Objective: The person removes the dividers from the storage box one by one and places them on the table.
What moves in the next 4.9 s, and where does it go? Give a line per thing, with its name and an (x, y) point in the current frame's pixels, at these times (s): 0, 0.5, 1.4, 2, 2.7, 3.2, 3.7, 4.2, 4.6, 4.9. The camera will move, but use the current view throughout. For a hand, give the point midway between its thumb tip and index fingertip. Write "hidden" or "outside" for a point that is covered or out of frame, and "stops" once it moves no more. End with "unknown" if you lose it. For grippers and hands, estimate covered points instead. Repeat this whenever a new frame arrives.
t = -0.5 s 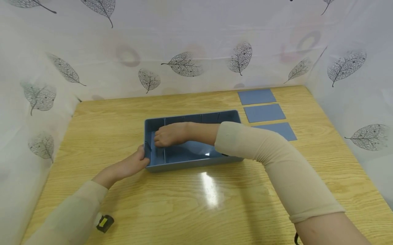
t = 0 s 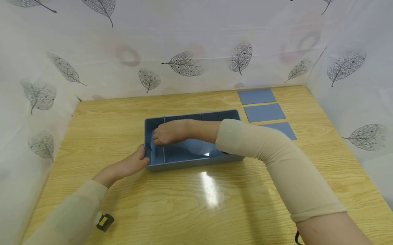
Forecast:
blue plastic divider: (164, 140) (163, 137) (163, 132) (169, 128) (181, 131) (192, 133) (205, 132) (222, 134) (234, 136) (245, 139)
right hand: (159, 143) (160, 139) (159, 133) (165, 128) (179, 129) (188, 133) (203, 134) (222, 135) (237, 137) (248, 140)

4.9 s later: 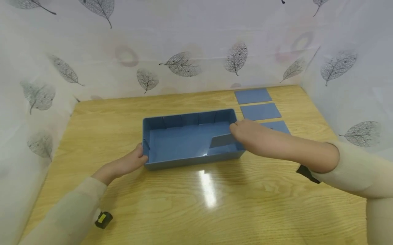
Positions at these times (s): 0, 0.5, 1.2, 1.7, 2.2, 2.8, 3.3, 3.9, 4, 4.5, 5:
blue plastic divider: (241, 137) (260, 138) (280, 142) (287, 146) (289, 147) (286, 149) (285, 150) (286, 153) (285, 153) (283, 154) (281, 155)
right hand: (243, 137) (261, 139) (277, 144) (284, 148) (287, 149) (284, 150) (283, 151) (282, 153) (284, 154) (282, 156) (283, 157)

